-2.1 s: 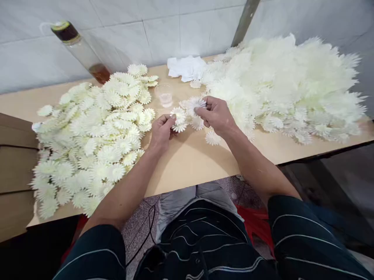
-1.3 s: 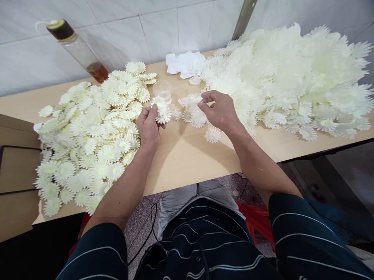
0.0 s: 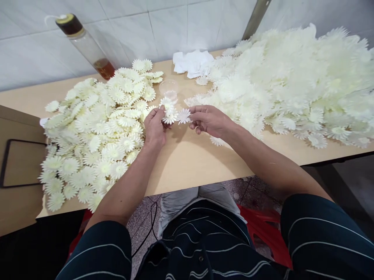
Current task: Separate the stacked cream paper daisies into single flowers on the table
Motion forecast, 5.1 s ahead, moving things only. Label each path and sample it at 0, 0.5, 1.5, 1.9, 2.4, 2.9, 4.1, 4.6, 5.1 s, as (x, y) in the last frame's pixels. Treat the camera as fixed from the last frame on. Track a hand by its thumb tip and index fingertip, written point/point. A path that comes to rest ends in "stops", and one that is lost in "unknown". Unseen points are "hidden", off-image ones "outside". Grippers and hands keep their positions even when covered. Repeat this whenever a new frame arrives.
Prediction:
stack of cream paper daisies: (169, 112) (171, 114) (181, 120) (180, 119) (192, 128) (185, 120) (191, 124) (190, 123) (188, 123)
thin cream paper daisy: (183, 116) (188, 117) (192, 118) (200, 103) hidden hidden hidden hidden hidden
left hand: (167, 100)/(163, 113) (170, 102)/(165, 113) (184, 111)/(177, 118) (182, 112)/(175, 118) (195, 119)/(188, 126) (188, 112)/(181, 119) (192, 113)/(187, 124) (192, 114)/(187, 122) (189, 112)/(183, 121)
right hand: (185, 121)/(191, 116) (186, 108)/(193, 116) (185, 111)/(192, 115) (198, 102)/(203, 104) (191, 109)/(196, 115) (193, 107)/(200, 110) (187, 118)/(194, 120) (194, 118)/(208, 124) (191, 114)/(197, 123)

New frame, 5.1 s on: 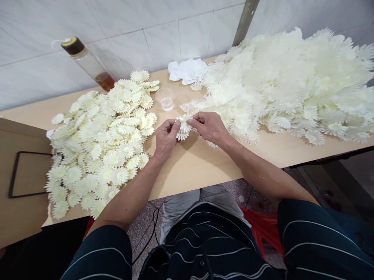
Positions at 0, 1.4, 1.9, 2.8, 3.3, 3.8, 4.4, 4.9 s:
left hand: (183, 118)/(179, 126) (180, 119)/(176, 117) (178, 123)/(182, 115) (187, 122)/(182, 125) stops
right hand: (186, 119)/(193, 127) (186, 118)/(194, 122) (187, 121)/(196, 120) (183, 127)/(189, 127) (180, 121)/(197, 129) (184, 121)/(199, 129) (185, 117)/(201, 128) (183, 121)/(198, 128)

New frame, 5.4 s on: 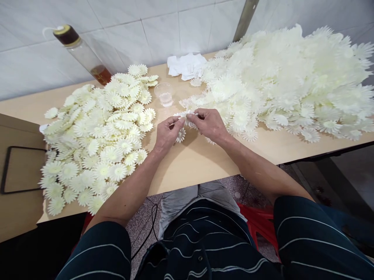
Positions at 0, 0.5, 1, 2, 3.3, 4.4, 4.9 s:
left hand: (188, 117)/(183, 122) (185, 116)/(178, 125) (184, 115)/(177, 123) (181, 113)/(175, 122) (182, 114)/(181, 116) (185, 119)/(182, 123) (186, 115)/(183, 124)
right hand: (186, 115)/(195, 124) (185, 112)/(195, 121) (183, 112)/(194, 116) (191, 105)/(203, 107) (192, 115)/(203, 122) (184, 116)/(193, 115) (185, 111)/(192, 119)

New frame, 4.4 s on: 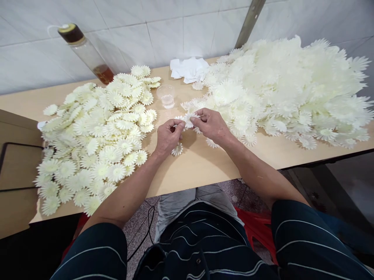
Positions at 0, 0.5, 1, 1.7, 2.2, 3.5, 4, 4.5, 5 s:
left hand: (186, 121)/(184, 125) (188, 118)/(185, 127) (190, 121)/(184, 130) (186, 117)/(181, 129) (191, 120)/(185, 129) (184, 118)/(183, 120) (186, 120)/(176, 120) (188, 118)/(184, 125) (183, 113)/(180, 125)
right hand: (186, 119)/(194, 118) (187, 114)/(193, 122) (190, 116)/(199, 127) (202, 102)/(205, 110) (185, 118)/(189, 119) (191, 110)/(196, 115) (205, 101)/(203, 102) (182, 120)/(196, 127) (191, 117)/(203, 126)

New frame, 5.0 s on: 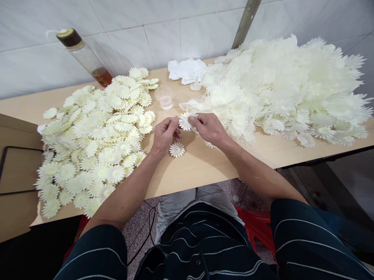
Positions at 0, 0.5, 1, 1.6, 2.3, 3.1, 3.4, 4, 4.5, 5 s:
stack of cream paper daisies: (186, 121) (185, 122) (182, 121) (184, 124) (187, 122) (183, 121) (181, 120) (183, 123) (182, 128) (184, 127)
left hand: (180, 114)/(179, 126) (184, 118)/(179, 127) (180, 114)/(176, 126) (184, 119)/(180, 129) (182, 115)/(180, 126) (185, 118)/(178, 127) (182, 117)/(176, 125) (182, 127)/(179, 118) (191, 124)/(183, 123) (189, 122)/(181, 126)
right hand: (188, 117)/(201, 127) (187, 115)/(198, 126) (197, 105)/(206, 118) (185, 115)/(188, 114) (189, 119)/(200, 127) (188, 111)/(204, 124) (189, 112)/(199, 122) (187, 108)/(204, 126) (181, 115)/(198, 130) (185, 117)/(196, 125)

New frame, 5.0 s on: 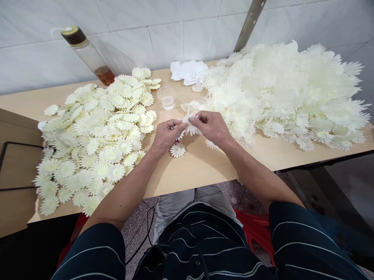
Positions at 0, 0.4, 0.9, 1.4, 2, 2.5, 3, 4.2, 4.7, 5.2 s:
stack of cream paper daisies: (185, 127) (184, 129) (183, 129) (181, 126) (182, 129) (184, 130) (178, 125) (187, 120) (188, 116) (189, 117)
left hand: (191, 122)/(183, 126) (192, 126)/(184, 130) (193, 125)/(183, 130) (190, 122)/(179, 128) (190, 123)/(183, 130) (188, 123)/(185, 122) (178, 115)/(178, 115) (176, 109)/(180, 118) (186, 119)/(184, 124) (187, 119)/(182, 123)
right hand: (187, 118)/(197, 126) (188, 113)/(195, 122) (195, 105)/(203, 112) (198, 102)/(210, 117) (198, 105)/(198, 105) (189, 117)/(199, 126) (210, 100)/(211, 95) (187, 110)/(195, 128) (189, 111)/(198, 130) (189, 110)/(200, 127)

